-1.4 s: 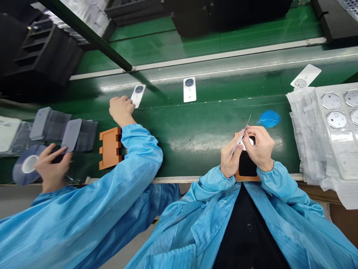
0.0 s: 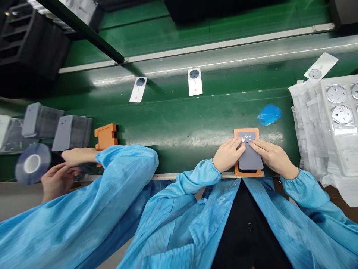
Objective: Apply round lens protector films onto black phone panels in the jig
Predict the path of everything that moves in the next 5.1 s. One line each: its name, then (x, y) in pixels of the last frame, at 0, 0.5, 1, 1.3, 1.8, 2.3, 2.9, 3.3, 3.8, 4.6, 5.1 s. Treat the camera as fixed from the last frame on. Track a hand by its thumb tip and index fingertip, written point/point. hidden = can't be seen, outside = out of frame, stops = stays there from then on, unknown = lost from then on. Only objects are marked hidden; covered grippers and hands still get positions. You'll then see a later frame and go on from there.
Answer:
white phone back panel: (249, 151) (247, 153) (266, 147) (273, 151) (275, 74) stops
white phone back panel: (195, 81) (195, 81) (195, 81) (195, 81) (204, 77) (210, 77) (215, 93) (209, 132) (216, 134) (225, 135) (230, 140)
round silver lens protector: hidden hidden (246, 146) (250, 154) (262, 78) stops
round silver lens protector: hidden hidden hidden hidden hidden hidden (346, 117) (246, 138) (246, 141) stops
left hand: (240, 151)/(245, 146) (238, 158)/(245, 150) (243, 151)/(237, 132) (249, 150)/(243, 150) (218, 86)/(209, 79) (217, 83)/(207, 76) (204, 89)/(205, 90) (194, 125)/(200, 121) (214, 130)/(216, 126) (228, 134)/(233, 133) (239, 140)/(243, 134)
right hand: (260, 150)/(248, 145) (258, 158)/(248, 144) (270, 146)/(266, 144) (260, 147)/(265, 140) (244, 91)/(242, 102) (338, 130)/(336, 120) (347, 117)/(357, 111) (249, 145)/(242, 142) (255, 145)/(250, 143) (240, 142)/(237, 140) (247, 135)/(244, 134)

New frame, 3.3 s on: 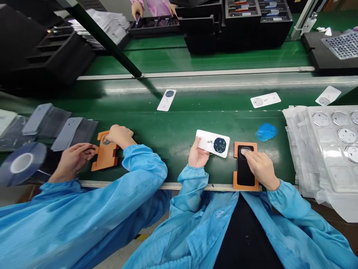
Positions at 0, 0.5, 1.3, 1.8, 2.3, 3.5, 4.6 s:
white phone back panel: (213, 143) (221, 144) (231, 144) (236, 149) (238, 148) (248, 162) (246, 165)
round silver lens protector: (246, 151) (246, 153) (251, 124) (254, 103) stops
left hand: (199, 136)/(204, 133) (218, 141)/(219, 138) (231, 145)/(234, 145) (240, 152)/(243, 146) (240, 151)/(243, 146) (241, 165)/(251, 158) (238, 171)/(244, 161)
right hand: (248, 158)/(242, 155) (254, 158)/(249, 155) (241, 154)/(238, 152) (247, 148)/(245, 146) (248, 147)/(246, 147) (259, 160)/(252, 155) (256, 171)/(247, 156)

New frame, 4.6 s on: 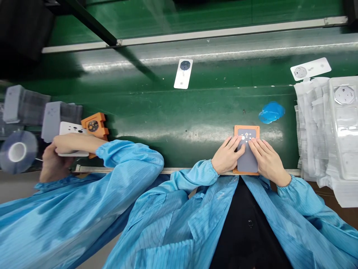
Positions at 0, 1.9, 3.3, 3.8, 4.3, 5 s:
white phone back panel: (247, 150) (271, 67) stops
white phone back panel: (183, 74) hidden (202, 126) (208, 128) (221, 130) (230, 136)
round silver lens protector: hidden (352, 98) (243, 139) (242, 138) (240, 143) (240, 143)
right hand: (257, 156)/(248, 141) (346, 105)/(347, 102) (254, 141)/(247, 138) (248, 145)/(243, 142) (241, 141)/(236, 139) (244, 133)/(242, 133)

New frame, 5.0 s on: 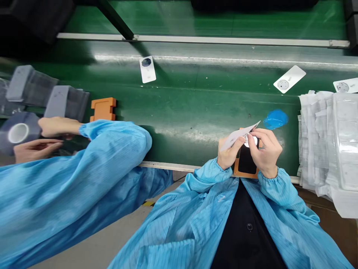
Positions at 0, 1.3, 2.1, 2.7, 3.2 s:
white phone back panel: (239, 136) (253, 153) (250, 154) (249, 154) (274, 147)
round silver lens protector: (250, 141) hidden hidden hidden (259, 149)
left hand: (243, 138)/(245, 134) (246, 154)/(255, 148) (243, 150)/(248, 145) (239, 160)/(246, 151) (253, 150)/(253, 147)
right hand: (250, 135)/(249, 136) (266, 156)/(256, 147) (258, 152)/(251, 140) (258, 163)/(251, 148) (279, 149)/(270, 142)

